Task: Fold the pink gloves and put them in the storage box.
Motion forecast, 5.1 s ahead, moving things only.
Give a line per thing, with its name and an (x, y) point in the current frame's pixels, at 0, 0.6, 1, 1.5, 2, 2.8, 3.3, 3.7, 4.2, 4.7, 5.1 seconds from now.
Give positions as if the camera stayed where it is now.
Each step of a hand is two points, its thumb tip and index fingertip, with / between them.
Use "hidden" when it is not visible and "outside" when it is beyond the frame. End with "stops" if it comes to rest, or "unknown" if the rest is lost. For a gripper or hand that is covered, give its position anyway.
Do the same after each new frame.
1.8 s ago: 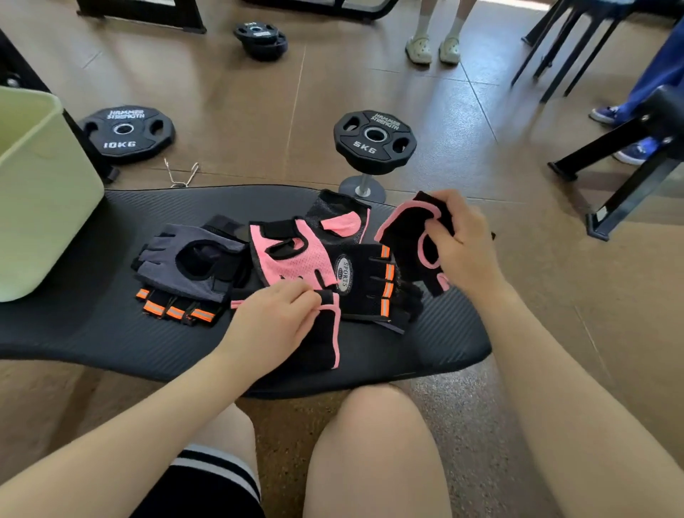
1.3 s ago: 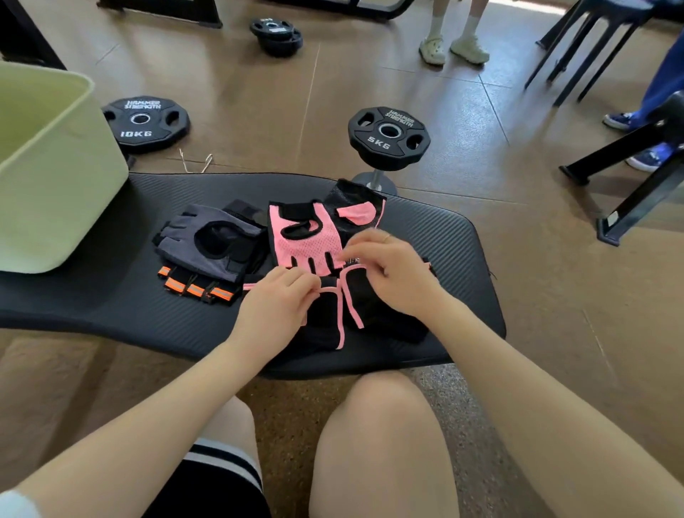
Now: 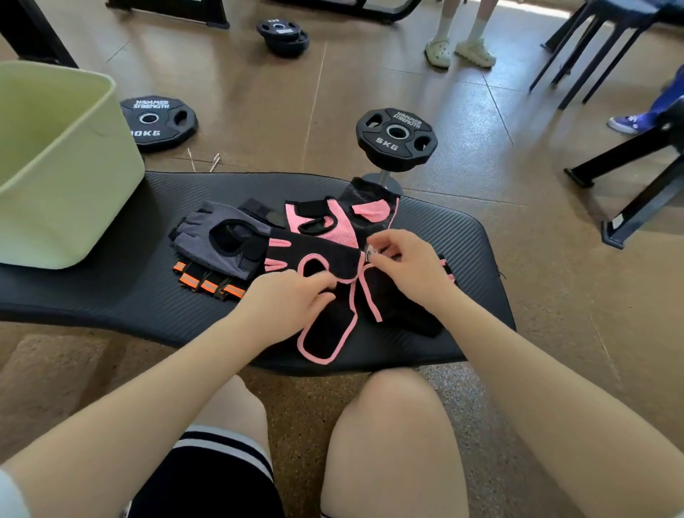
black glove with pink trim: (312, 269) (325, 272) (309, 278) (313, 271) (315, 277) (312, 275) (305, 268) (307, 248) outside outside (4, 193)
black glove with pink trim: (401, 299) (414, 294) (379, 287) (385, 278) (386, 274) (384, 278) (377, 278) (387, 282) (248, 83) (51, 55) (55, 135)
left hand: (332, 286)/(327, 283) (336, 295)/(343, 237) (333, 298)/(342, 230) (345, 295)/(340, 262) (337, 283)/(346, 256) (337, 272)/(325, 227) (316, 251)/(314, 222) (294, 241)/(271, 194) (114, 19)/outside outside outside
right hand: (369, 254)/(366, 237) (392, 260)/(397, 251) (337, 255)/(346, 244) (354, 280)/(358, 275) (340, 318)/(335, 309) (360, 269)/(352, 239) (338, 263)/(348, 235) (344, 255)/(343, 243) (196, 22)/(170, 13) outside (9, 161)/(3, 170)

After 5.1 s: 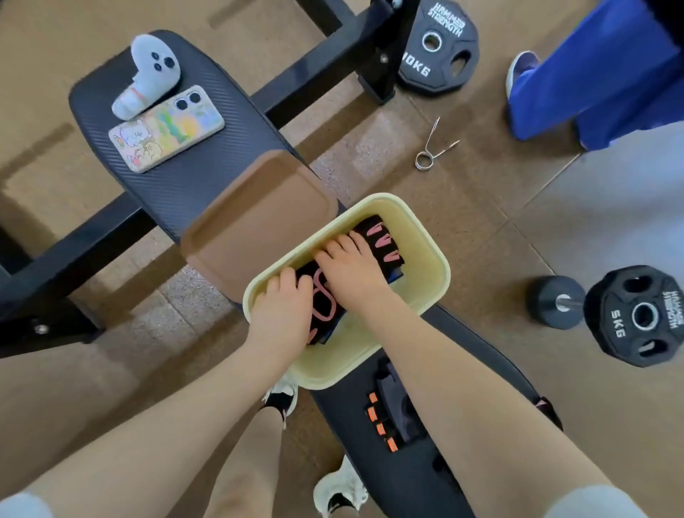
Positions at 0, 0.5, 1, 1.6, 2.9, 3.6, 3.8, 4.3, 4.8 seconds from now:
black glove with pink trim: (316, 308) (309, 288) (330, 310) (330, 310) (330, 310) (330, 310) (330, 310) hidden hidden
black glove with pink trim: (369, 251) (365, 259) (379, 278) (379, 278) hidden hidden hidden hidden hidden
pink mesh glove: (480, 460) (480, 460) (480, 460) (468, 423) (419, 420) (425, 428) (422, 429) (420, 458) (407, 444)
pink mesh glove: (534, 420) (534, 420) (534, 420) (534, 420) (518, 411) outside (498, 505) (498, 511) (495, 499)
left hand: (296, 305)/(300, 288) (320, 329)/(333, 283) (458, 426)/(458, 410) (429, 443)/(432, 405) (451, 487)/(461, 434) (454, 457)/(452, 453) (440, 464)/(442, 463) (436, 514)/(430, 497) (439, 480)/(456, 440)
right hand: (330, 268)/(320, 253) (365, 269)/(361, 247) (513, 454)/(495, 446) (501, 431)/(512, 422) (541, 425)/(559, 417) outside outside/(469, 484) (462, 495)/(463, 483) (446, 470)/(465, 444)

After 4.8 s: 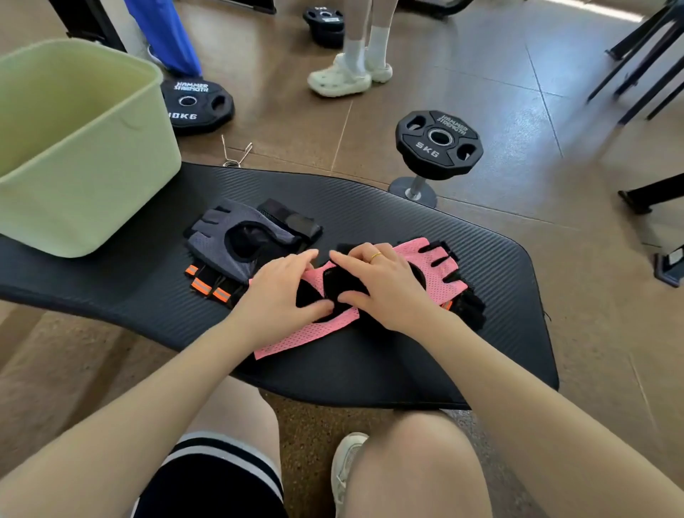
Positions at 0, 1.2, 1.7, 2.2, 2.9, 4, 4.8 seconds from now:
pink mesh glove: (294, 312) (289, 311) (287, 308) (279, 321) (270, 314) (276, 315) (280, 318)
pink mesh glove: (406, 278) (407, 284) (407, 285) (397, 306) (372, 306) (366, 302) (365, 317)
left hand: (334, 300)/(319, 247) (302, 253)/(306, 249) (343, 332)/(327, 288) (332, 318)/(324, 301) (316, 290)/(324, 277) (300, 318)/(319, 304) (311, 286)/(308, 256)
right hand: (339, 290)/(331, 245) (353, 358)/(354, 361) (371, 277)/(356, 259) (371, 287)/(368, 288) (327, 269)/(329, 256) (322, 337)/(322, 335) (309, 295)/(315, 266)

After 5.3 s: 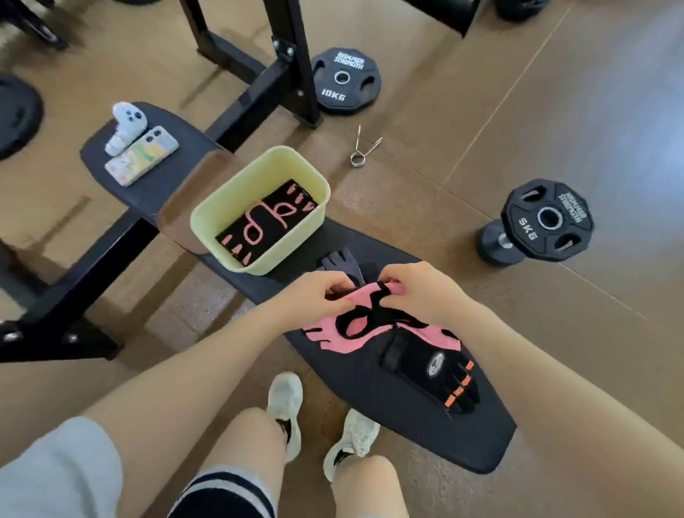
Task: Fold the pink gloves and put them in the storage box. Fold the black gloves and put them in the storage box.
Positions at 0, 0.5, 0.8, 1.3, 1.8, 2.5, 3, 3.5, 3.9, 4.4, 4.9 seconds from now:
pink mesh glove: (344, 323) (251, 218) (248, 212) (251, 220) (247, 225) stops
pink mesh glove: (411, 318) (304, 187) (295, 192) (291, 199) (268, 208) stops
black glove with orange tabs: (319, 301) (319, 301) (319, 301) (319, 301) (319, 301) (319, 301) (319, 301) (319, 301) (350, 319) (387, 320) (382, 343)
black glove with orange tabs: (433, 367) (433, 367) (433, 367) (433, 367) (433, 367) (433, 367) (401, 354) (431, 354) (434, 360) stops
gray fingerless glove: (342, 267) (342, 267) (342, 267) (342, 267) (342, 267) (342, 267) (338, 287) (342, 315) (340, 320) (340, 302) (327, 333)
left hand: (357, 302)/(358, 299) (231, 208)/(233, 192) (254, 235)/(270, 211) (258, 248)/(271, 224) (349, 301)/(357, 285) (369, 336)/(371, 319) (342, 307)/(338, 303) (346, 323)/(342, 327) (333, 314)/(330, 316) (326, 302)/(331, 298) (382, 327)/(400, 319)
right hand: (381, 295)/(379, 285) (265, 192)/(264, 185) (293, 215)/(298, 192) (282, 209)/(289, 207) (421, 336)/(415, 330) (416, 340)/(418, 333) (410, 350)/(408, 352) (415, 352)/(419, 339) (374, 315)/(393, 300) (411, 320)/(418, 313) (404, 349)/(432, 333)

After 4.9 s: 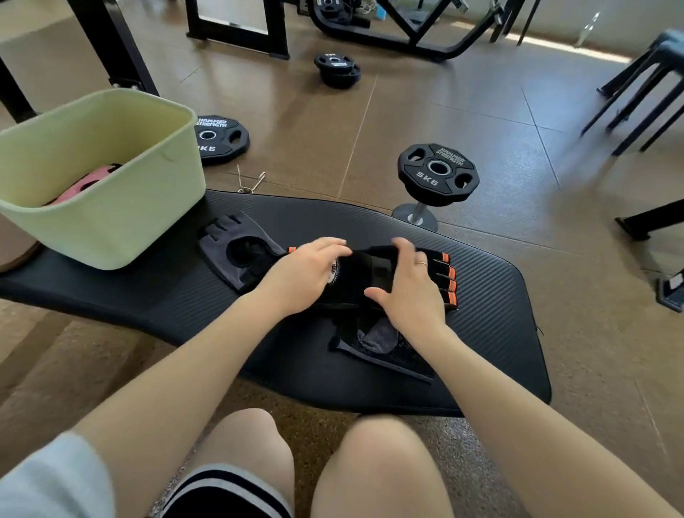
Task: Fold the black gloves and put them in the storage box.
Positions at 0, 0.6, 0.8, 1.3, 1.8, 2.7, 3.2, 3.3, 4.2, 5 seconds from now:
black glove with orange tabs: (337, 278) (329, 294) (273, 287) (266, 292) (275, 292) (270, 293) (269, 290) (268, 291) (260, 290) (259, 287)
black glove with orange tabs: (417, 278) (417, 278) (417, 278) (417, 278) (404, 276) (377, 302) (373, 283) (373, 285) (369, 284) (365, 281)
left hand: (328, 261)/(347, 246) (363, 237)/(352, 234) (293, 249)/(295, 226) (301, 278)/(321, 262) (329, 314)/(320, 263) (317, 275)/(311, 280) (318, 287)/(313, 286) (323, 293)/(313, 291) (311, 296)/(317, 292) (322, 301)/(308, 266)
right hand: (369, 285)/(392, 246) (375, 286)/(374, 267) (329, 277)/(325, 271) (331, 316)/(328, 322) (369, 280)/(358, 253) (327, 279)/(325, 249) (325, 262)/(332, 235) (334, 265)/(335, 237) (313, 360)/(316, 313) (319, 291)/(343, 271)

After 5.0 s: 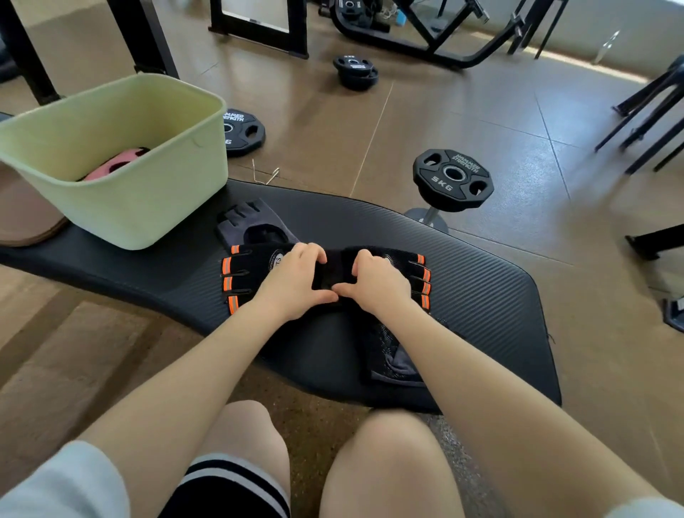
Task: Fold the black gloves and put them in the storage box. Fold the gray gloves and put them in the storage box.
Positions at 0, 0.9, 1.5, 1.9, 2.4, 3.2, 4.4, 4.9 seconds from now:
black glove with orange tabs: (280, 276) (286, 271) (78, 92) (104, 181) (88, 167) (70, 173) stops
black glove with orange tabs: (383, 278) (377, 259) (200, 45) (206, 129) (184, 137) (160, 133) stops
gray fingerless glove: (256, 226) (256, 226) (256, 226) (256, 226) (256, 226) (256, 226) (262, 234) (254, 246)
gray glove with black palm: (393, 355) (393, 355) (393, 355) (393, 355) (393, 355) (393, 355) (365, 277) (359, 274)
left hand: (339, 294)/(326, 259) (326, 258)/(315, 257) (77, 64)/(94, 65) (88, 136)/(98, 146) (112, 174)/(106, 159) (134, 73)/(153, 81) (274, 279)/(259, 263) (300, 268)/(295, 262)
right hand: (335, 285)/(360, 267) (339, 258)/(343, 247) (134, 56)/(132, 54) (140, 154)/(135, 149) (170, 146)/(178, 118) (254, 100)/(243, 113) (359, 268)/(362, 252) (363, 267)/(359, 265)

